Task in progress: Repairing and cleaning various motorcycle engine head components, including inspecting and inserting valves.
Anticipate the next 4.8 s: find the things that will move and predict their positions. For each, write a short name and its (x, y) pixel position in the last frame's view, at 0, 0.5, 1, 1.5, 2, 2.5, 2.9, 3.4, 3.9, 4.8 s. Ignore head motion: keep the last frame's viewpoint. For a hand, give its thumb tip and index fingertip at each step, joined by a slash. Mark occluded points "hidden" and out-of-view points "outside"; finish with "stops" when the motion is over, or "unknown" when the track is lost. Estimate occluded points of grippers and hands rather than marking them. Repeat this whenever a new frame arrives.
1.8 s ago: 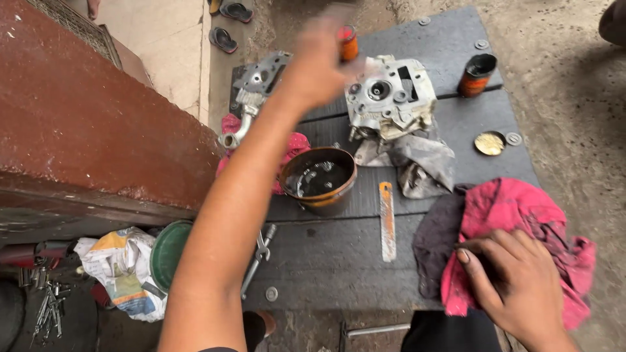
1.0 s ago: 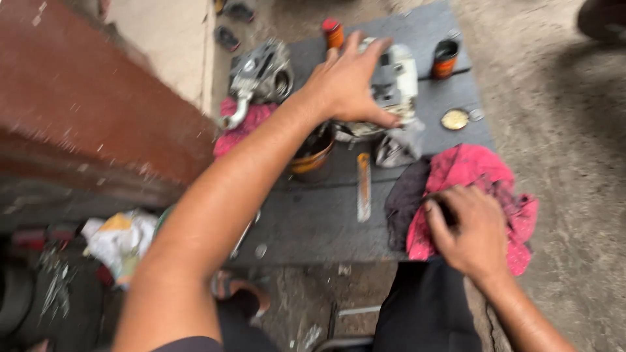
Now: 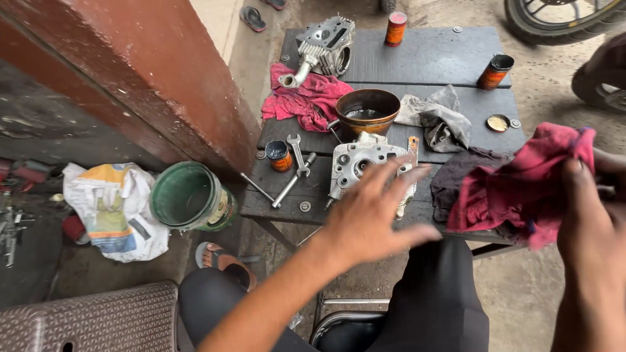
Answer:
pink rag: (528, 186) (225, 278) (156, 257) (91, 237) (91, 237) hidden hidden hidden hidden hidden
pink rag: (305, 100) (305, 100) (305, 100) (327, 101) (296, 77) (182, 78) (284, 248) (324, 271) (341, 269) (406, 259)
left hand: (434, 243)/(420, 159) (189, 268)/(181, 249) unknown
right hand: (560, 166)/(564, 161) (483, 274)/(482, 254) (436, 212)/(442, 206) (403, 225)/(409, 219) (393, 220)/(401, 212) (367, 229)/(372, 207) (345, 257)/(319, 246) (363, 285)/(355, 306) (338, 297)/(366, 241) (397, 308)/(393, 302)

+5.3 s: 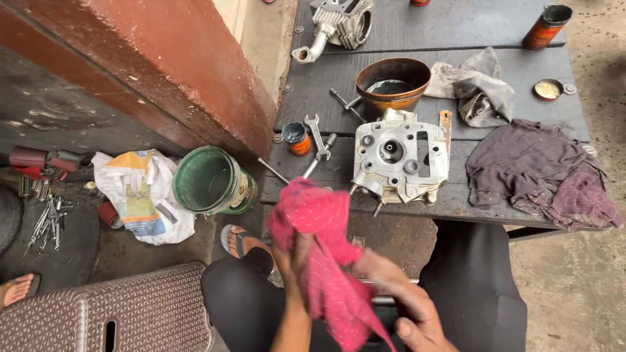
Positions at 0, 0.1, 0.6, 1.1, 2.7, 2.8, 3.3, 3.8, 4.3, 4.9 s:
silver cylinder head with studs: (401, 157) (401, 157) (401, 157) (401, 157) (401, 157) (401, 157) (401, 157) (401, 157) (399, 171) (400, 189)
pink rag: (323, 254) (359, 243) (494, 243) (385, 173) hidden (572, 171) (553, 180) stops
engine valve: (368, 141) (368, 141) (368, 141) hidden (368, 148) (368, 147) (330, 126) (364, 153) (382, 161) (384, 189)
left hand: (371, 304)/(353, 268) (393, 320)/(369, 276) (408, 317)/(425, 292) (378, 211)/(345, 176) (375, 155)/(366, 140) (373, 153)/(361, 142) (336, 135)/(329, 115) (356, 152)/(354, 136) (387, 163)/(385, 144) (382, 193)/(379, 184)
right hand: (402, 326)/(369, 279) (408, 339)/(380, 284) (459, 264)/(481, 205) (379, 208)/(370, 157) unknown

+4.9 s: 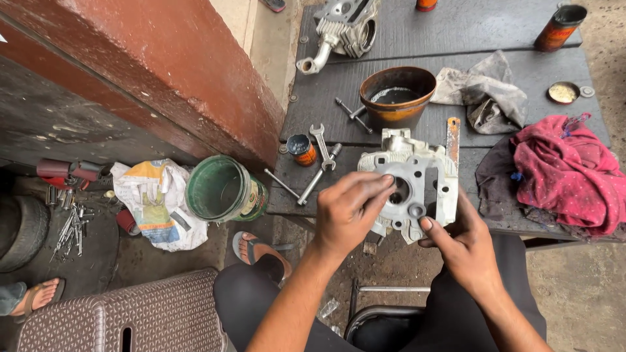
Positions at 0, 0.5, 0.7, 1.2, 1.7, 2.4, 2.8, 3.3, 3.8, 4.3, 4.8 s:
silver cylinder head with studs: (410, 186) (409, 195) (408, 195) (409, 195) (405, 190) (409, 191) (407, 188) (404, 182) (416, 176) (415, 178) (420, 176)
engine valve: (393, 186) (395, 209) (397, 208) (396, 208) (395, 203) (392, 195) (392, 195) hidden hidden hidden hidden
engine valve: (416, 210) (416, 210) (416, 210) (416, 210) (399, 208) (379, 205) (379, 193) (389, 183) (395, 179) (401, 174) (407, 170)
left hand: (391, 190)/(388, 181) (397, 224)/(398, 216) (401, 230)/(405, 222) (417, 262)/(398, 211) (415, 237)/(421, 217) (384, 211)/(375, 189) (385, 199)/(377, 181) (397, 200)/(394, 184) (407, 176)/(407, 159) (413, 171)/(407, 155) (433, 213)/(404, 167)
right hand: (425, 219)/(442, 177) (422, 239)/(441, 194) (423, 239)/(443, 194) (425, 235)/(444, 191) (429, 236)/(445, 190) (427, 220)/(442, 181) (427, 218)/(441, 181) (432, 206)/(438, 175) (435, 193)/(442, 167) stops

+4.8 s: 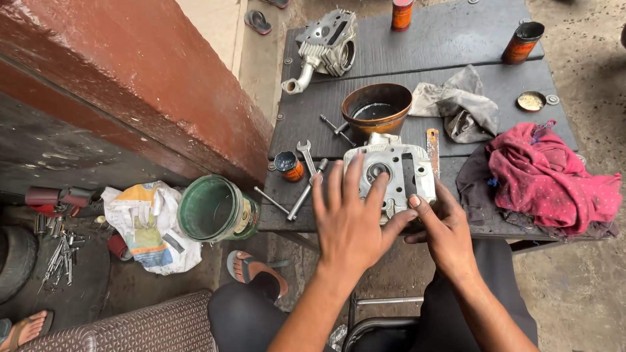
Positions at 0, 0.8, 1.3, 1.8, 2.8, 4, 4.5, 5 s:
silver cylinder head with studs: (390, 178) (385, 200) (385, 199) (386, 195) (386, 195) (388, 199) (395, 197) (386, 187)
engine valve: (378, 173) (369, 188) (373, 187) (373, 186) (373, 184) (375, 183) hidden hidden
left hand: (412, 215)/(383, 172) (410, 258)/(368, 186) (410, 256)/(370, 186) (411, 255)/(371, 186) (409, 251)/(372, 183) (400, 233)/(373, 184) (382, 187)/(367, 176) (265, 229)/(283, 211)
right hand: (415, 198)/(423, 174) (429, 192)/(448, 168) (404, 163)/(400, 167) (401, 163)/(394, 167) (401, 162)/(395, 165) (401, 166)/(392, 167) (400, 163)/(391, 169) (411, 157)/(399, 161)

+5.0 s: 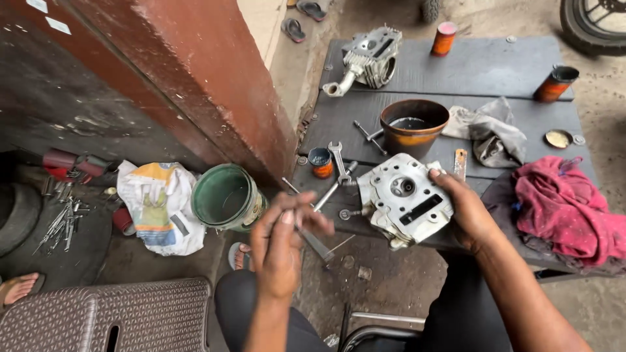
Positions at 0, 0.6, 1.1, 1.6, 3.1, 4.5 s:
pink rag: (567, 210) (567, 210) (567, 210) (567, 210) (567, 210) (551, 221)
engine valve: hidden (406, 189) (404, 189) (405, 189) (598, 157) (604, 255)
engine valve: hidden (365, 269) (356, 242) (357, 241) (353, 228) hidden
left hand: (298, 216)/(317, 201) (370, 219)/(375, 226) (376, 223)/(376, 229) (375, 224)/(377, 230) (370, 229)/(350, 217) (532, 203)/(528, 197)
right hand: (435, 176)/(421, 179) (384, 238)/(398, 193) (386, 237)/(397, 193) (385, 237)/(398, 194) (599, 137)/(557, 154) (592, 237)/(573, 228)

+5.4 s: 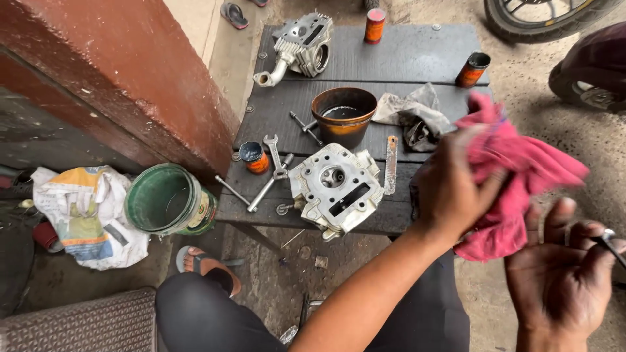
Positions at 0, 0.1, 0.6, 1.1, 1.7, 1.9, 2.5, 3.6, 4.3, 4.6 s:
pink rag: (509, 176) (489, 179) (460, 182) stops
engine valve: (612, 245) (602, 236) (460, 231) (358, 218) (335, 175) (342, 176) (342, 182) (345, 203) (349, 218) (348, 222)
engine valve: hidden hidden hidden (325, 224) hidden hidden hidden hidden (295, 251) (300, 259)
left hand: (497, 163)/(475, 133) (497, 189)/(486, 146) (452, 248)/(449, 228) (358, 216)/(353, 213) (249, 157)/(233, 145) (265, 158)/(235, 132) (263, 182)/(254, 171) (262, 166)/(246, 154) (321, 257)/(320, 200) (325, 263)/(325, 211)
right hand: (623, 245)/(588, 244) (615, 247)/(581, 242) (483, 223)/(466, 233) (404, 222)/(398, 212) (337, 179)/(344, 172) (342, 177)/(352, 176) (346, 178)/(356, 182) (365, 195)/(369, 195) (392, 223)/(389, 206) (391, 228)/(388, 223)

